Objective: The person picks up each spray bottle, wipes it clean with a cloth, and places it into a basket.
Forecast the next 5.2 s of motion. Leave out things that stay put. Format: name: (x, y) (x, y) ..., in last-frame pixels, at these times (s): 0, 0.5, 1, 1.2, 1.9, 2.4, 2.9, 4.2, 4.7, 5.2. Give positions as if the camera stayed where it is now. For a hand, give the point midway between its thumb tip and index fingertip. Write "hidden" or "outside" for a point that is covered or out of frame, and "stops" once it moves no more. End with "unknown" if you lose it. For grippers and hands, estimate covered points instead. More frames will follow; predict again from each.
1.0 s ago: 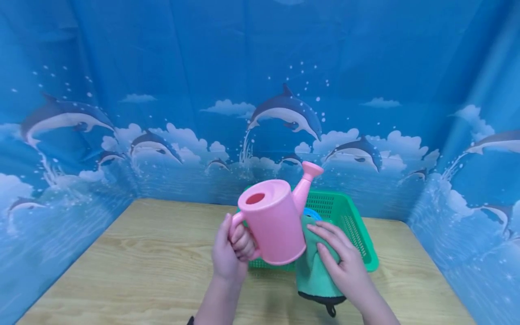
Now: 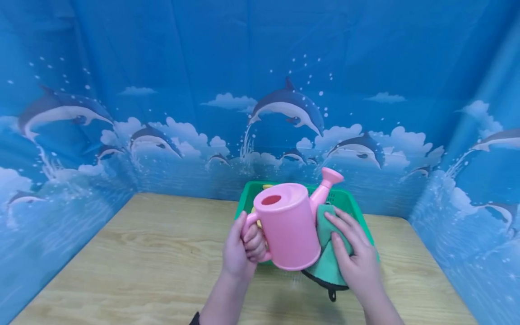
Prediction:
pink watering can: (288, 227) (281, 221) (287, 228) (283, 226) (275, 219) (277, 224) (269, 225) (282, 248) (281, 251) (280, 247)
green cloth with black trim: (328, 249) (318, 258) (328, 248) (327, 246) (339, 241) (342, 241) (345, 240) (287, 225) (286, 223) (301, 230)
left hand: (243, 227) (236, 223) (249, 228) (255, 230) (263, 239) (266, 251) (264, 255) (284, 272) (287, 273) (283, 269)
right hand: (329, 224) (317, 232) (334, 222) (338, 219) (352, 215) (356, 214) (360, 214) (283, 239) (278, 240) (307, 251)

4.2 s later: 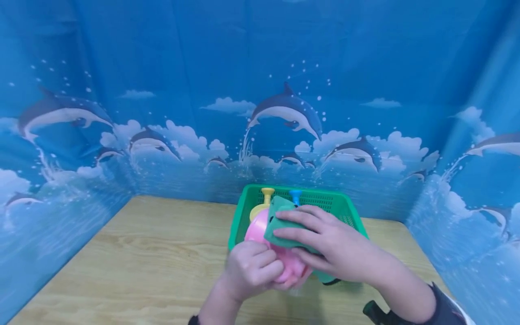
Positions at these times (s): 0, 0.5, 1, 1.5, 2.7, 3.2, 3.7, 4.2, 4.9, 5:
pink watering can: (280, 250) (280, 253) (279, 248) (285, 254) (290, 259) (288, 255) (286, 252) (296, 262) (281, 252) (282, 252)
green cloth with black trim: (286, 227) (285, 225) (299, 232) (282, 224) (283, 227) (277, 225) (314, 239) (315, 236) (334, 245) (336, 246)
left hand: (282, 273) (285, 274) (281, 271) (288, 275) (291, 281) (285, 278) (283, 278) (291, 292) (273, 276) (274, 277)
right hand: (281, 241) (277, 242) (305, 253) (284, 240) (284, 245) (277, 233) (304, 238) (279, 219) (305, 227) (307, 227)

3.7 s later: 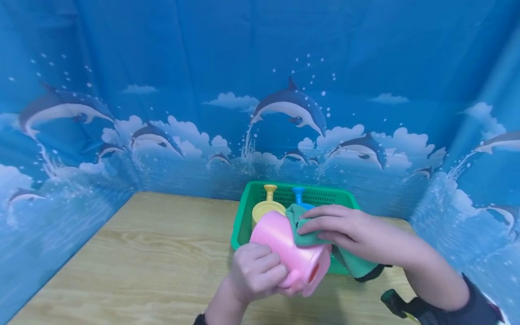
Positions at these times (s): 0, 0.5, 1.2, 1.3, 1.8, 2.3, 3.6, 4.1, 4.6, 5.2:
pink watering can: (289, 252) (300, 262) (285, 252) (286, 252) (293, 256) (293, 259) (292, 265) (290, 266) (277, 260) (289, 262)
green cloth with black trim: (318, 238) (319, 235) (339, 245) (340, 246) (328, 238) (323, 234) (329, 240) (325, 238) (341, 252) (335, 244)
left hand: (286, 278) (295, 292) (277, 276) (277, 277) (286, 286) (278, 284) (264, 280) (257, 279) (246, 270) (259, 274)
right hand: (308, 237) (282, 218) (309, 226) (311, 226) (288, 216) (289, 216) (295, 221) (296, 223) (323, 242) (304, 229)

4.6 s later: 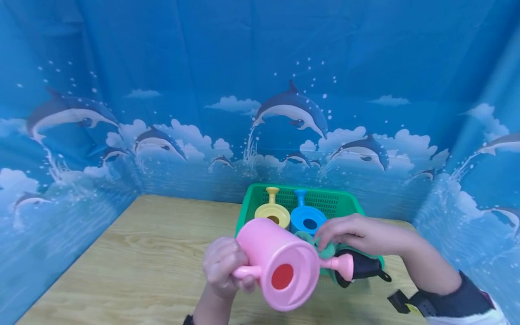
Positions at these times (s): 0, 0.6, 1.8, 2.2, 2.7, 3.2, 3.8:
pink watering can: (279, 263) (290, 265) (284, 266) (283, 262) (281, 252) (287, 243) (317, 241)
green cloth with black trim: (343, 255) (337, 246) (362, 263) (359, 249) (380, 241) (400, 242) (419, 246)
left hand: (247, 273) (261, 276) (254, 272) (252, 267) (247, 253) (254, 230) (286, 222)
right hand: (325, 244) (306, 232) (332, 247) (342, 226) (381, 207) (414, 210) (439, 214)

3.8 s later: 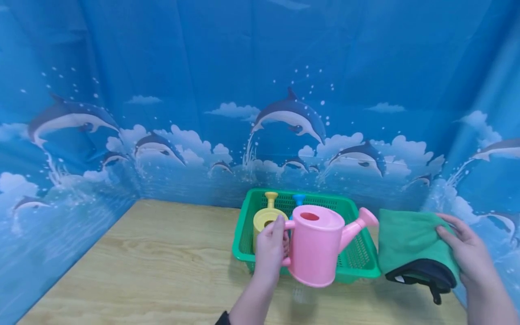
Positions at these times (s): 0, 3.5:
pink watering can: (315, 246) (338, 239)
left hand: (285, 226) (342, 262)

